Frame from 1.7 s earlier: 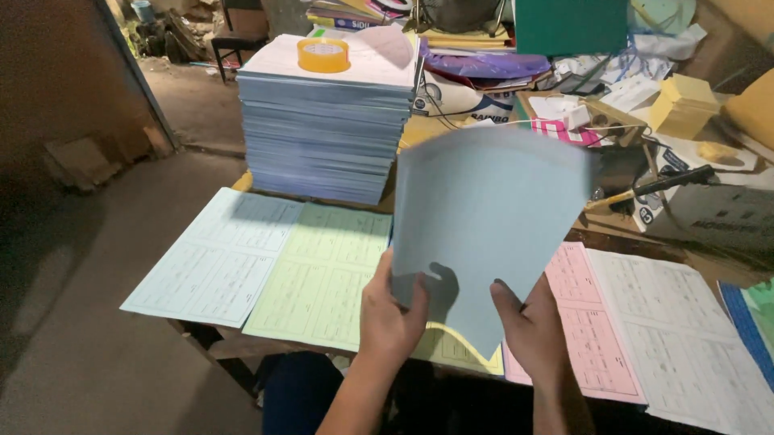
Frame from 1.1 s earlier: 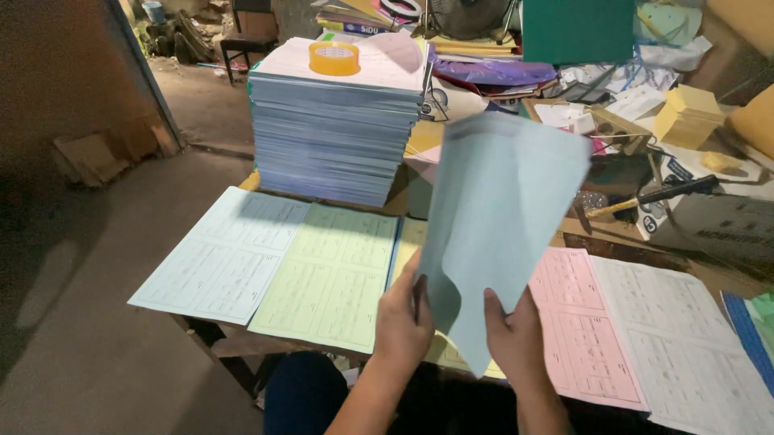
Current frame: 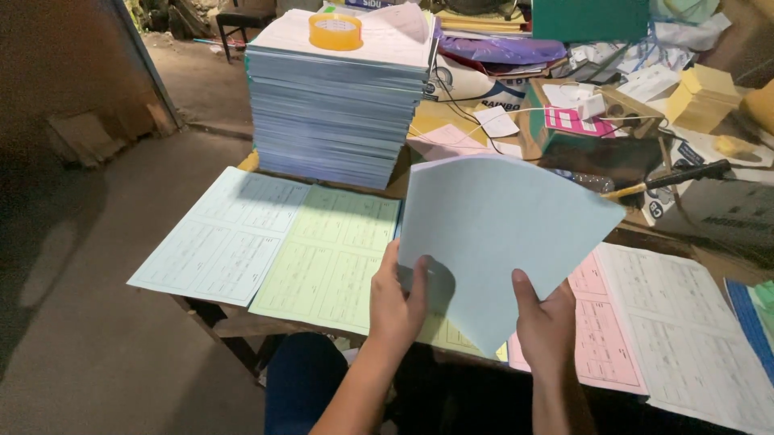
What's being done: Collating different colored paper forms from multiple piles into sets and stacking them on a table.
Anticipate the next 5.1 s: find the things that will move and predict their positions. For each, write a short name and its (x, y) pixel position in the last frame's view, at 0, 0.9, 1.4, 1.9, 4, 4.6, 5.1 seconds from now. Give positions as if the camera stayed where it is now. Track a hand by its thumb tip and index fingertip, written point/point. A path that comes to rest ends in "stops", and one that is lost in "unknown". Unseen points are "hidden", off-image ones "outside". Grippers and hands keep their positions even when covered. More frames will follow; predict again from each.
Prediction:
roll of yellowish clear tape: (335, 31) (335, 31) (335, 31) (335, 31) (336, 22) (328, 34) (279, 75)
bundle of collated colored forms: (496, 242) (470, 336) (482, 264) (482, 278) outside (350, 22) (353, 48)
dark green cover sheet: hidden (470, 318) (487, 260) (482, 282) outside (353, 15) (357, 37)
left hand: (422, 257)/(412, 235) (396, 323)/(408, 304) (396, 269)/(378, 241) (388, 285)/(378, 263) (339, 36)/(329, 25) (340, 28)/(330, 30) (296, 84)/(263, 81)
right hand: (522, 271)/(536, 250) (556, 333)/(581, 304) (549, 300)/(562, 299) (530, 303)/(553, 322) outside (421, 39)/(416, 37) (420, 46)/(422, 44)

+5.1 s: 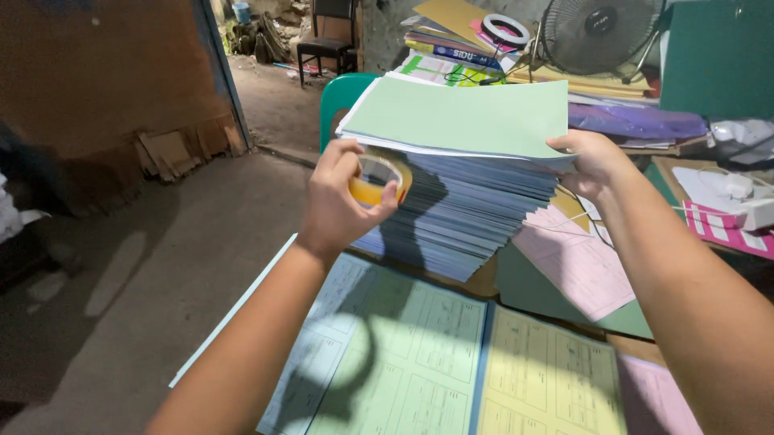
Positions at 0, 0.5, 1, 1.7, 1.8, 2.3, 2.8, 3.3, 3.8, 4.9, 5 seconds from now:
roll of yellowish clear tape: (379, 178) (398, 211) (397, 213) (396, 215) (396, 216) (398, 213) (398, 217) stops
bundle of collated colored forms: (457, 130) (451, 130) (451, 130) (436, 140) (436, 140) (427, 137) stops
dark green cover sheet: (462, 116) (455, 118) (453, 115) (445, 114) (444, 114) (443, 114) (432, 119) (422, 128) (418, 117) stops
left hand: (395, 186)/(358, 180) (421, 211)/(407, 171) (418, 208)/(420, 142) (414, 212)/(410, 147) (413, 212)/(409, 147) (412, 208)/(407, 144) (413, 213)/(401, 143) (405, 214)/(387, 143) (407, 215)/(390, 144) (414, 218)/(403, 155) (413, 217)/(402, 154)
right hand: (542, 138)/(540, 130) (540, 138)/(548, 136) (534, 144)/(539, 133) (430, 139)/(442, 129) (422, 130)/(434, 121) (428, 95)/(450, 75) (415, 108)/(438, 85) (404, 146)/(420, 126) (409, 135)/(417, 128) (419, 156)/(427, 139) (420, 154)/(427, 136)

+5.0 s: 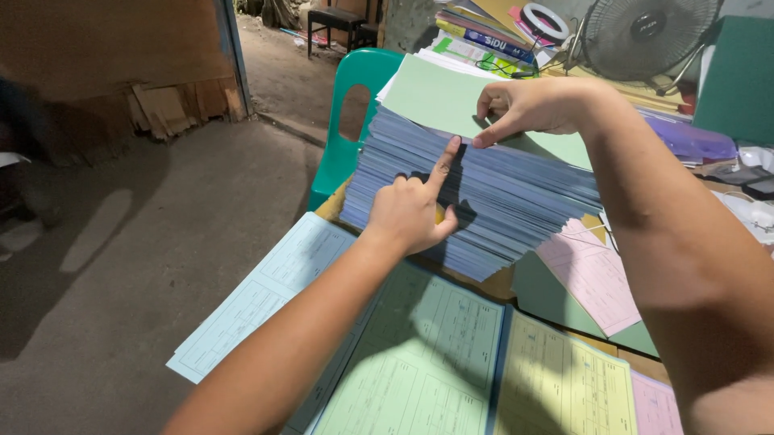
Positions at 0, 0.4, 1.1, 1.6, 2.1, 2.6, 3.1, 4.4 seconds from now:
roll of yellowish clear tape: (439, 215) (441, 208) (508, 84) (515, 104) (511, 110) (511, 110) hidden hidden
dark green cover sheet: (478, 106) (484, 57) (541, 78) (598, 91) (662, 423) outside outside outside
left hand: (453, 211)/(453, 142) (453, 206)/(449, 132) (514, 63)/(478, 70) (529, 101)/(494, 98) outside outside outside outside
right hand: (474, 144)/(480, 125) (528, 94)/(536, 112) (570, 106)/(563, 125) (622, 112)/(606, 130) outside outside outside outside

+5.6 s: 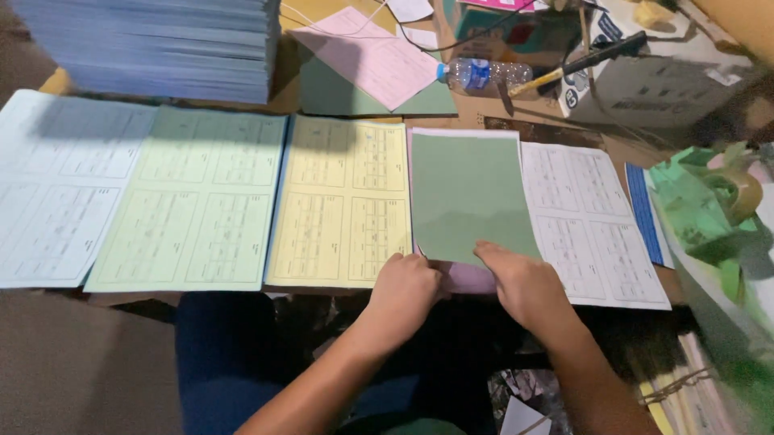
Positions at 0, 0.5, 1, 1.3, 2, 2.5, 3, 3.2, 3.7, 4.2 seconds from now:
dark green cover sheet: (472, 197) (469, 209) (482, 183) (329, 170) (330, 194) stops
left hand: (442, 291)/(432, 294) (443, 289)/(444, 284) (324, 287)/(303, 269) (299, 286)/(293, 280) (284, 280)/(273, 291) (281, 281)/(274, 293) (296, 287)/(274, 293) (294, 289)/(279, 293) (295, 289)/(282, 288) (294, 283)/(284, 288)
right hand: (507, 279)/(478, 248) (481, 299)/(473, 262) (503, 226)/(508, 228) (368, 259)/(342, 229) (333, 292)/(333, 254) (336, 294)/(334, 255) (334, 299)/(335, 255) (336, 298)/(335, 254) (341, 295)/(333, 252) (350, 293)/(336, 252)

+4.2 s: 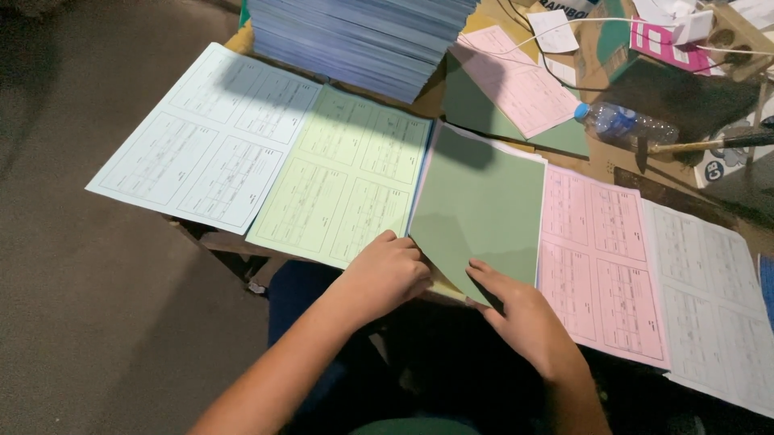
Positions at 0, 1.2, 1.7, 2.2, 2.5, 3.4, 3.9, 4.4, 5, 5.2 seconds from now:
dark green cover sheet: (479, 211) (344, 161) (353, 147) (194, 57) (210, 112) (436, 25) outside (726, 297) (727, 300) (720, 292)
left hand: (424, 284)/(414, 287) (269, 244)/(267, 238) (262, 204)/(258, 212) (143, 199)/(134, 193) (129, 202)/(136, 194) (351, 242)/(354, 217) (733, 386)/(732, 378) (700, 391)/(681, 382) (720, 380)/(709, 380) (707, 371)/(701, 366)
right hand: (476, 310)/(468, 265) (358, 241)/(346, 233) (378, 237)/(373, 214) (227, 147)/(209, 134) (227, 184)/(212, 181) (409, 124)/(414, 135) outside (741, 378)/(721, 358) (741, 395)/(722, 358) (723, 379)/(722, 352)

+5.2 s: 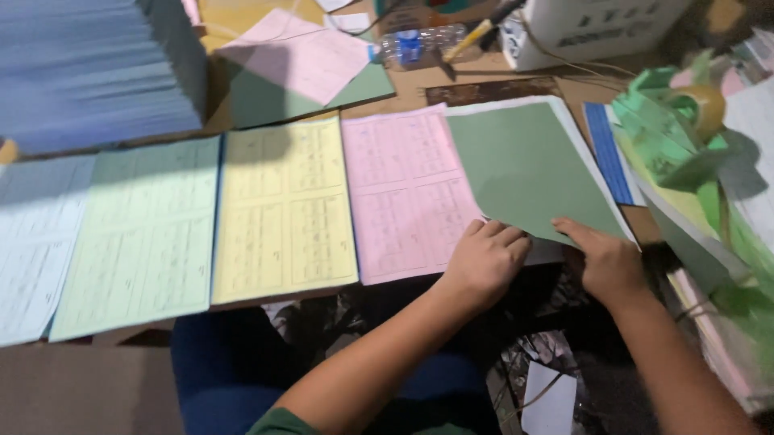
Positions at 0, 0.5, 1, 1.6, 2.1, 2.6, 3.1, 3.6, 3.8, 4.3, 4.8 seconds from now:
dark green cover sheet: (532, 169) (540, 183) (543, 175) (529, 161) (440, 153) (398, 184) (326, 164) (273, 194) (272, 195) (268, 198) (273, 194)
left hand: (522, 253)/(519, 250) (371, 278)/(364, 257) (361, 269)/(354, 243) (393, 284)/(371, 261) (388, 273)/(386, 272) (381, 260)/(377, 270) (263, 303)/(241, 278) (244, 294)/(239, 299) (240, 293)/(235, 300) (230, 292)/(224, 297) (199, 270)/(200, 272)
right hand: (565, 247)/(555, 223) (588, 276)/(564, 230) (581, 270)/(569, 233) (579, 252)/(569, 221) (473, 224)/(462, 198) (449, 271)/(413, 233) (347, 208)/(366, 194) (324, 289)/(281, 255) (320, 303)/(280, 259) (312, 300)/(274, 260) (317, 296)/(286, 256)

